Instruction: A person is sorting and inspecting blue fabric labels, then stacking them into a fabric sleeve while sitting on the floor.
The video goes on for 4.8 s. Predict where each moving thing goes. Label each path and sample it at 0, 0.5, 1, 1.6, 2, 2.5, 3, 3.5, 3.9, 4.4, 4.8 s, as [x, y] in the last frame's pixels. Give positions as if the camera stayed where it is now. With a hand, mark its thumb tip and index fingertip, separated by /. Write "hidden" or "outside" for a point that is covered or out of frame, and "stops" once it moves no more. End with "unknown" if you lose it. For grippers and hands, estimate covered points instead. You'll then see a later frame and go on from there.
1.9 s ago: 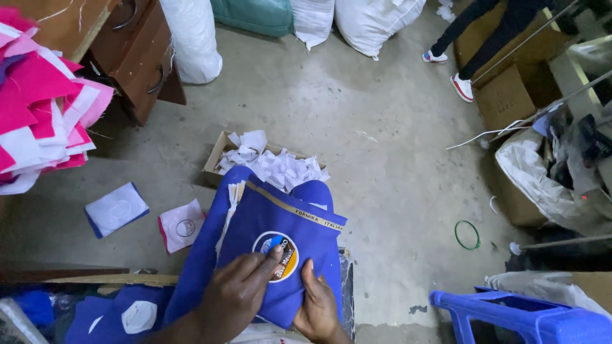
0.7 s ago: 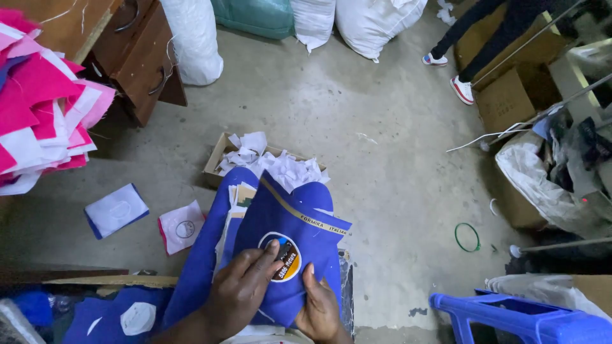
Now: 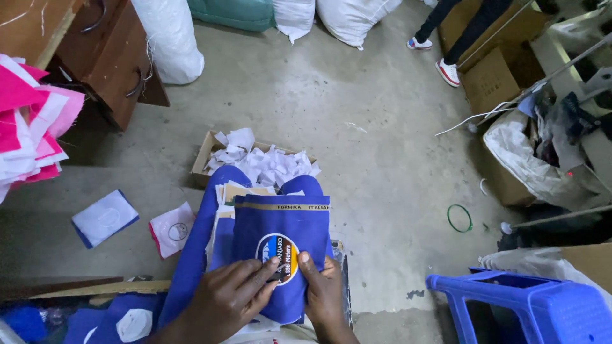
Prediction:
blue fabric piece with round logo and gold lettered stripe: [281, 254] [280, 255] [282, 257] [281, 263] [280, 259] [262, 257] [257, 259] [257, 259] hidden hidden hidden
blue fabric piece with round logo and white backing: hidden hidden hidden hidden hidden outside outside [154, 172] [266, 263] [278, 259] [279, 258]
small purple thread snips: [272, 271] [270, 271] [273, 273] [269, 275] [180, 235] [45, 175] outside [53, 173] [160, 217] [265, 261] [268, 266]
left hand: [269, 286]/[273, 261] [266, 289]/[272, 263] [271, 289]/[275, 264] [264, 286]/[274, 263] [259, 323]/[280, 292] [268, 280]/[282, 268] outside [165, 249]/[176, 219] [265, 316]/[271, 307] [261, 278]/[266, 245] [266, 282]/[270, 248]
right hand: [303, 256]/[293, 259] [303, 256]/[291, 260] [301, 256]/[289, 262] [299, 259]/[288, 264] [307, 254]/[303, 249] [291, 260]/[283, 256] [309, 242]/[326, 230] [303, 239]/[288, 231] [288, 269]/[287, 252] [308, 263]/[295, 259] [297, 260]/[293, 235]

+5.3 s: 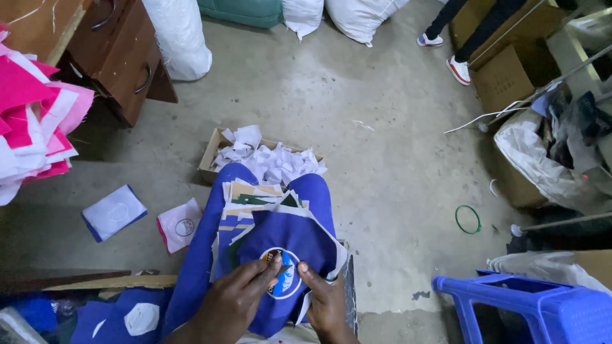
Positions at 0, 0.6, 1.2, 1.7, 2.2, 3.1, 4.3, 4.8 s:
blue fabric piece with round logo and white backing: [285, 267] [291, 262] [291, 262] [288, 263] [291, 268] [289, 267] [275, 264] [275, 231]
small purple thread snips: [275, 271] [274, 273] [274, 276] [277, 277] [269, 270] [272, 269] [219, 225] [207, 245]
left hand: [267, 288]/[281, 260] [268, 289]/[276, 257] [272, 291]/[277, 259] [273, 292]/[280, 262] [266, 284]/[271, 255] [269, 281]/[275, 256] [254, 237]/[249, 230] [240, 240]/[238, 234]
right hand: [303, 267]/[303, 243] [311, 264]/[311, 241] [311, 266]/[316, 244] [307, 269]/[299, 255] [314, 265]/[297, 259] [309, 264]/[294, 254] [312, 241]/[304, 218] [292, 249]/[295, 228]

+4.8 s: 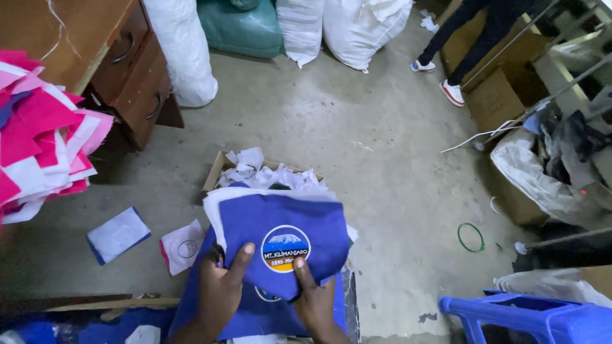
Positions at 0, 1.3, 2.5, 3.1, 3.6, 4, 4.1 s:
blue fabric piece with round logo and white backing: [283, 244] [290, 250] [297, 254] [303, 257] [305, 259] stops
small purple thread snips: [218, 256] [265, 260] [289, 271] [280, 265] [281, 267] stops
left hand: [249, 251]/[247, 247] [274, 277]/[260, 233] [285, 292]/[289, 260] [277, 284]/[276, 255] [279, 288]/[279, 258] [278, 292]/[280, 261] [277, 293]/[281, 260]
right hand: [299, 262]/[302, 243] [318, 269]/[306, 263] [323, 280]/[317, 272] [330, 280]/[323, 271] [327, 284]/[325, 278] [334, 276]/[319, 261] [335, 277]/[321, 261]

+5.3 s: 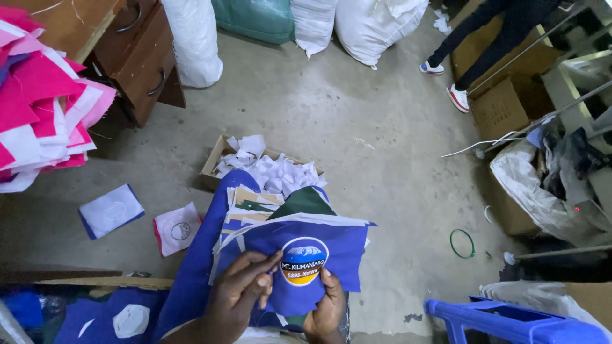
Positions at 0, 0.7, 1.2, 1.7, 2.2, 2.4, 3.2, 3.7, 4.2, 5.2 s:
blue fabric piece with round logo and white backing: [301, 260] [301, 255] [294, 256] [291, 254] [289, 260] [287, 261] stops
left hand: [267, 277]/[282, 258] [274, 280]/[277, 255] [265, 275]/[274, 252] [269, 285]/[283, 259] [271, 287]/[284, 265] [270, 286]/[280, 264] [270, 286]/[280, 269] [275, 285]/[281, 262] [280, 287]/[288, 262] [276, 276]/[276, 255]
right hand: [325, 275]/[311, 256] [325, 270]/[307, 257] [321, 277]/[313, 271] [319, 265]/[316, 252] [316, 266]/[321, 250] [316, 268]/[319, 245] [310, 271]/[314, 251] [319, 267]/[311, 255] [317, 267]/[310, 260] [316, 267]/[320, 254]

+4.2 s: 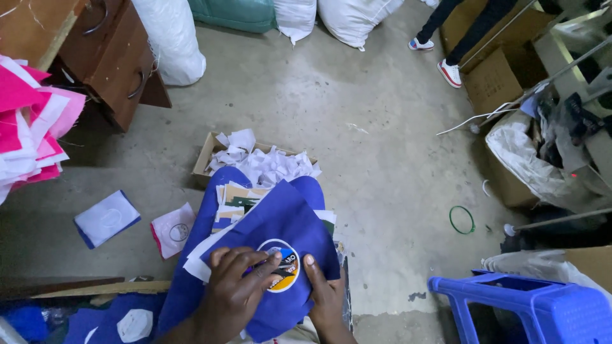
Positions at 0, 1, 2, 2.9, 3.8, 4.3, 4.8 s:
blue fabric piece with round logo and white backing: [275, 261] [277, 261] [280, 255] [285, 250] [290, 226] [279, 241] [277, 240]
small purple thread snips: [274, 269] [263, 260] [237, 247] [231, 245] [237, 240] [281, 272] [266, 264]
left hand: [273, 283]/[278, 258] [267, 273]/[265, 252] [228, 242]/[247, 250] [241, 243]/[241, 232] [233, 242]/[229, 206] [270, 270]/[294, 237] [261, 266]/[275, 224]
right hand: [309, 260]/[301, 253] [308, 260]/[312, 247] [318, 247]/[300, 243] [333, 266]/[313, 252] [304, 271]/[303, 265] [311, 263]/[299, 248] [298, 260]/[292, 244]

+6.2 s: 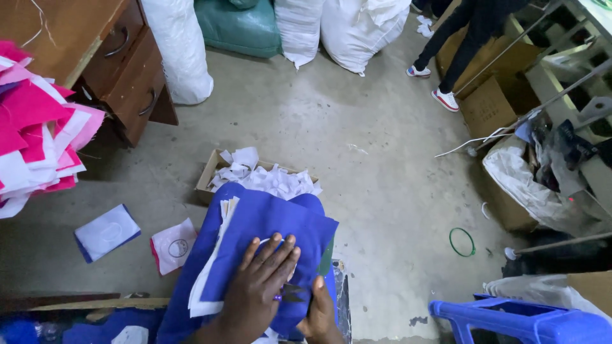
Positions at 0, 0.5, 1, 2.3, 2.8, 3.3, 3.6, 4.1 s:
blue fabric piece with round logo and white backing: [271, 259] [273, 259] [288, 254] [296, 263] stops
small purple thread snips: [286, 293] [287, 307] [277, 328] [269, 294] stops
left hand: [284, 283]/[299, 252] [288, 289]/[300, 270] [259, 322]/[302, 302] [265, 305]/[278, 280] stops
right hand: [319, 280]/[300, 258] [329, 260]/[298, 247] [328, 255]/[313, 249] [329, 265]/[319, 254] [331, 265]/[321, 254] [313, 282]/[329, 260] [323, 279]/[332, 259] [321, 281]/[330, 259]

